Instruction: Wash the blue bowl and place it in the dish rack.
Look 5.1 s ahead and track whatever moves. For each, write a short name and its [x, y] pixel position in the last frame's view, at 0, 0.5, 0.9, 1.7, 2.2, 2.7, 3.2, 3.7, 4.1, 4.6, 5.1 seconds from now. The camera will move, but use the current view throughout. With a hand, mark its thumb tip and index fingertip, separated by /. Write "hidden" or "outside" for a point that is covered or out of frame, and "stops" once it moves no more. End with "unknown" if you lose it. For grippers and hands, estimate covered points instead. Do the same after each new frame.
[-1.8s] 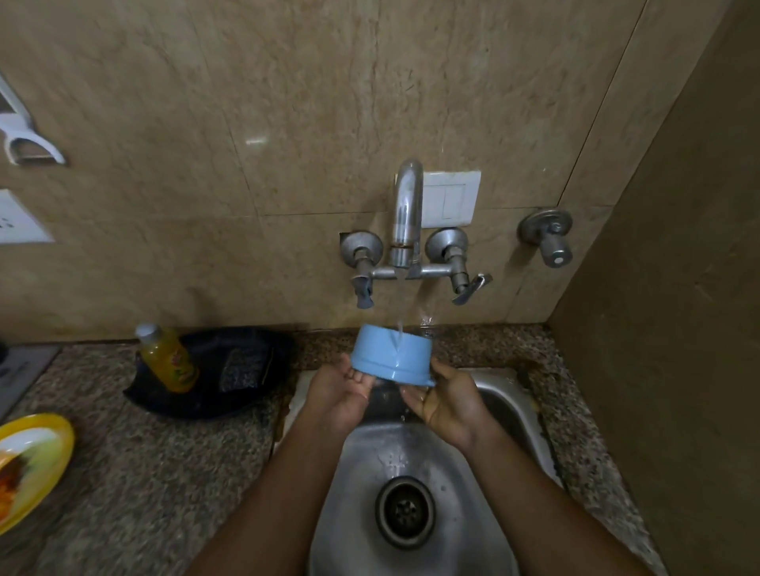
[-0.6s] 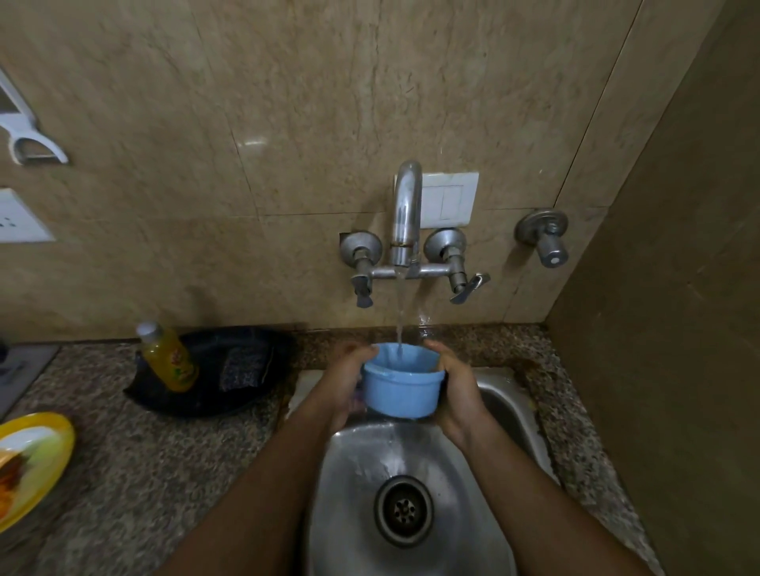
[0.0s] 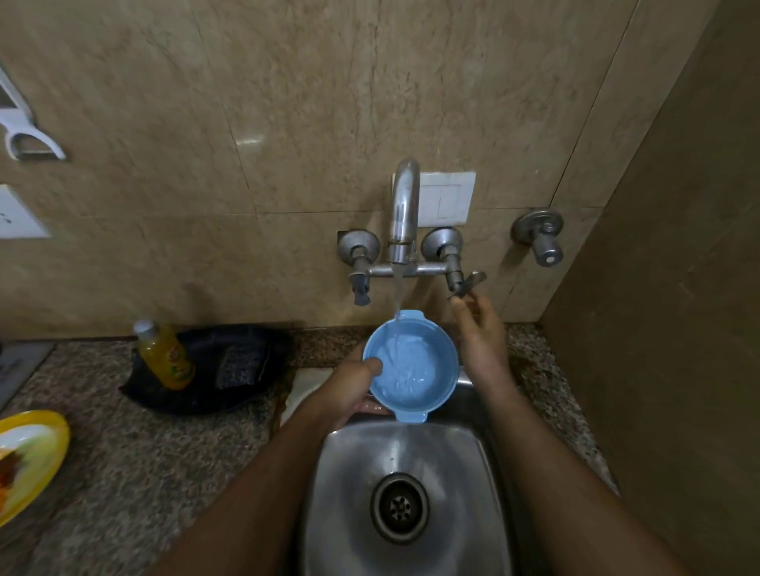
light blue plastic bowl: [411, 366] [387, 373] [379, 366] [365, 352] [373, 355] [379, 339] [377, 355] [349, 392] [176, 422] outside outside
left hand: [379, 370]/[389, 351] [361, 392]/[361, 349] [354, 413]/[361, 358] [321, 388]/[330, 359] [339, 388]/[346, 377] [346, 384]/[344, 341] [343, 400]/[344, 367] [314, 457]/[311, 397] [41, 532]/[29, 432] outside outside
right hand: [453, 298]/[451, 295] [457, 311]/[459, 278] [402, 395]/[413, 336] [382, 421]/[407, 342] [392, 407]/[409, 336] [395, 371]/[423, 313] [390, 382]/[409, 333] [328, 435]/[362, 371] [32, 516]/[105, 425] outside outside

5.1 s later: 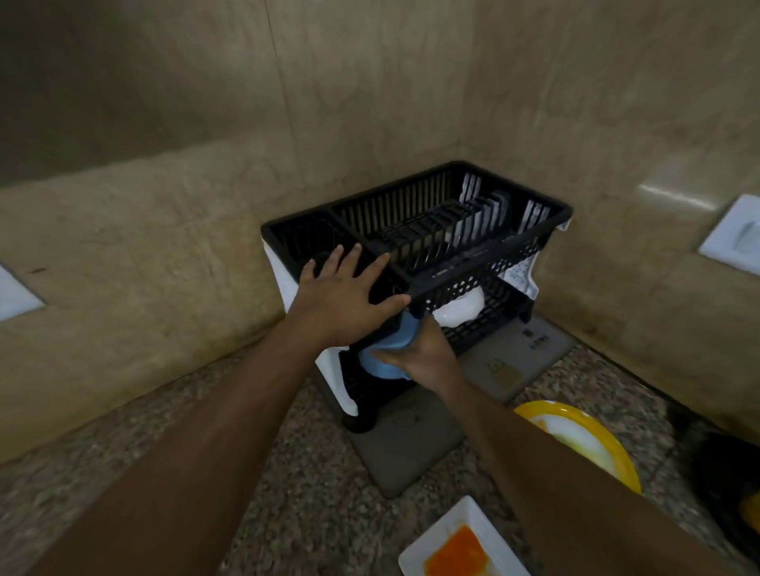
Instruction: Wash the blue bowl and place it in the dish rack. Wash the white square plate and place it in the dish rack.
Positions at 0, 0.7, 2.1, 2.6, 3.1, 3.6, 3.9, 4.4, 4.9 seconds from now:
light blue plastic bowl: [389, 350] [359, 365] [368, 330] [368, 330] hidden hidden hidden hidden hidden
white square plate: [463, 549] [463, 549] outside outside outside outside outside outside outside
left hand: [406, 296]/[386, 250] [409, 295]/[390, 251] [452, 575]/[457, 570] outside outside outside outside outside outside
right hand: [372, 353]/[396, 314] [351, 354]/[382, 301] outside outside unknown

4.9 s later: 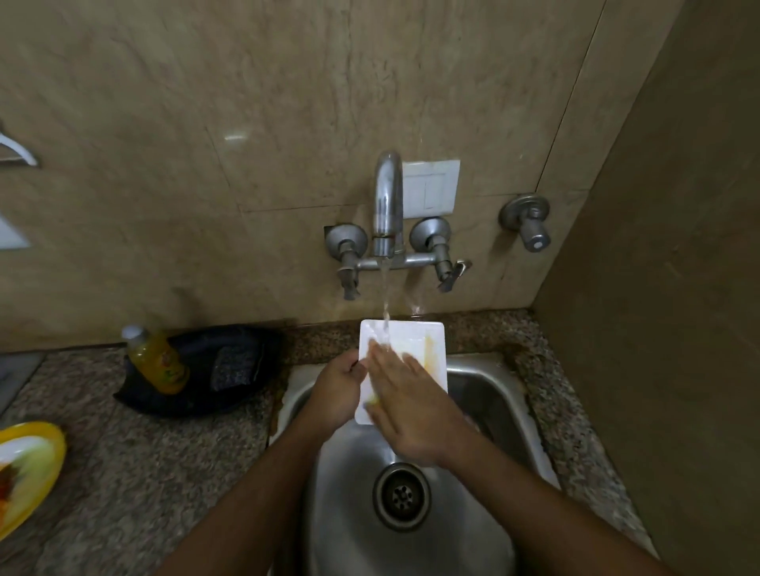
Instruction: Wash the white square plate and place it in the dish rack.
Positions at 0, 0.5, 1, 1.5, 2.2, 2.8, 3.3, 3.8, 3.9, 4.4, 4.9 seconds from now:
white square plate: [403, 368] [391, 365] [394, 360] [401, 341] [412, 384] [407, 387] [405, 384] [407, 380] [409, 377] [404, 377] [395, 377]
left hand: [366, 363]/[380, 362] [357, 353]/[363, 357] [358, 349]/[368, 351] [367, 331]/[379, 334] [381, 340]/[396, 345] [375, 347]/[394, 347] [375, 340]/[394, 344] [375, 327]/[398, 340] [374, 328]/[395, 342] [371, 326]/[393, 348] [366, 330]/[383, 352]
right hand: [373, 399]/[372, 352] [407, 389]/[402, 350] [382, 399]/[376, 348] [407, 407]/[398, 347] [397, 395]/[394, 352] [379, 397]/[378, 347] [378, 394]/[376, 344] [382, 389]/[379, 338] [380, 391]/[380, 338] [372, 393]/[373, 336] [380, 394]/[379, 344]

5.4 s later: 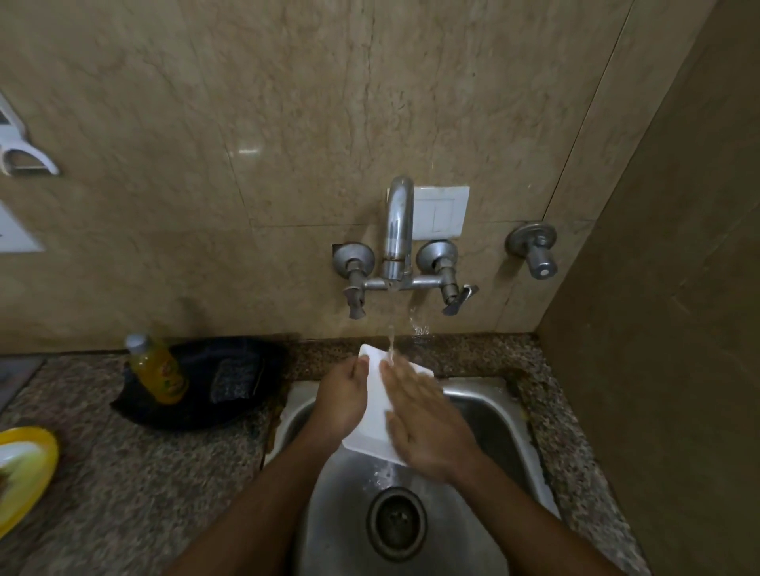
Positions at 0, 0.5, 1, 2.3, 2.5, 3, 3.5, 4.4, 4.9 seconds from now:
white square plate: [388, 405] [383, 391] [375, 384] [368, 383] [365, 373] [378, 365] [396, 362] [419, 357] [414, 359]
left hand: [363, 352]/[374, 371] [350, 344]/[360, 364] [347, 341]/[356, 364] [333, 341]/[342, 372] [329, 329]/[339, 360] [342, 324]/[353, 353] [359, 322]/[371, 346] [382, 315]/[393, 331] [375, 322]/[391, 332]
right hand: [382, 411]/[385, 358] [382, 405]/[395, 358] [381, 392]/[400, 348] [365, 410]/[378, 360] [373, 422]/[376, 369] [389, 426]/[387, 370] [407, 429]/[405, 367] [406, 440]/[388, 369] [403, 448]/[382, 378]

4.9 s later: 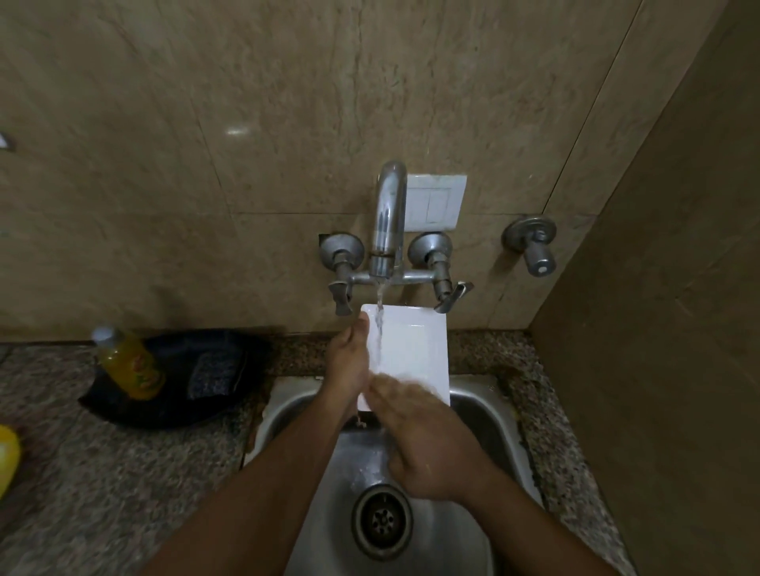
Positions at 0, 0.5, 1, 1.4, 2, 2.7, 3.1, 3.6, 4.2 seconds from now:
white square plate: [404, 357] [406, 349] [404, 381] [388, 392] [377, 398] [375, 394] [388, 378] [377, 383] [386, 382]
left hand: [363, 317]/[380, 329] [370, 300]/[388, 316] [371, 333]/[391, 350] [355, 343]/[372, 361] [338, 354]/[351, 353] [355, 360]/[365, 372] [357, 350]/[369, 351] [351, 357]/[361, 352] [354, 352]/[364, 345]
right hand: [389, 451]/[368, 378] [366, 394]/[376, 339] [369, 393]/[378, 339] [374, 405]/[381, 353] [430, 385]/[435, 352] [398, 433]/[390, 372] [355, 422]/[354, 363] [359, 417]/[366, 360] [369, 400]/[384, 344]

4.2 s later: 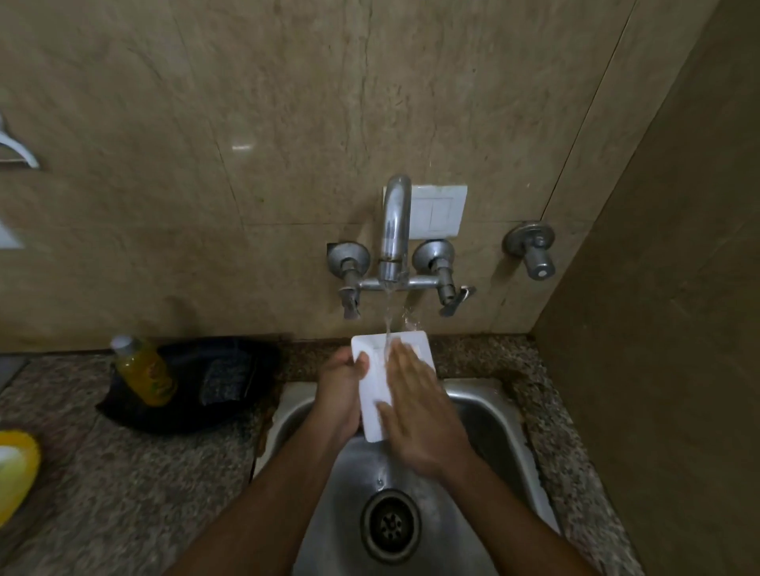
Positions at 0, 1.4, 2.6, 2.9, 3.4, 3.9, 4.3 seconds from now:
white square plate: [394, 385] [368, 399] [409, 386] [397, 388] [408, 360] [372, 358] [364, 383]
left hand: [362, 357]/[372, 350] [341, 380]/[352, 373] [379, 356]/[392, 351] [364, 358]/[376, 357] [375, 354]/[381, 349] [337, 361]/[344, 358] [337, 376]/[347, 375]
right hand: [378, 401]/[391, 348] [358, 401]/[360, 353] [445, 375]/[445, 357] [430, 379]/[416, 366] [435, 364]/[426, 360] [406, 360]/[395, 351] [398, 388]/[387, 364]

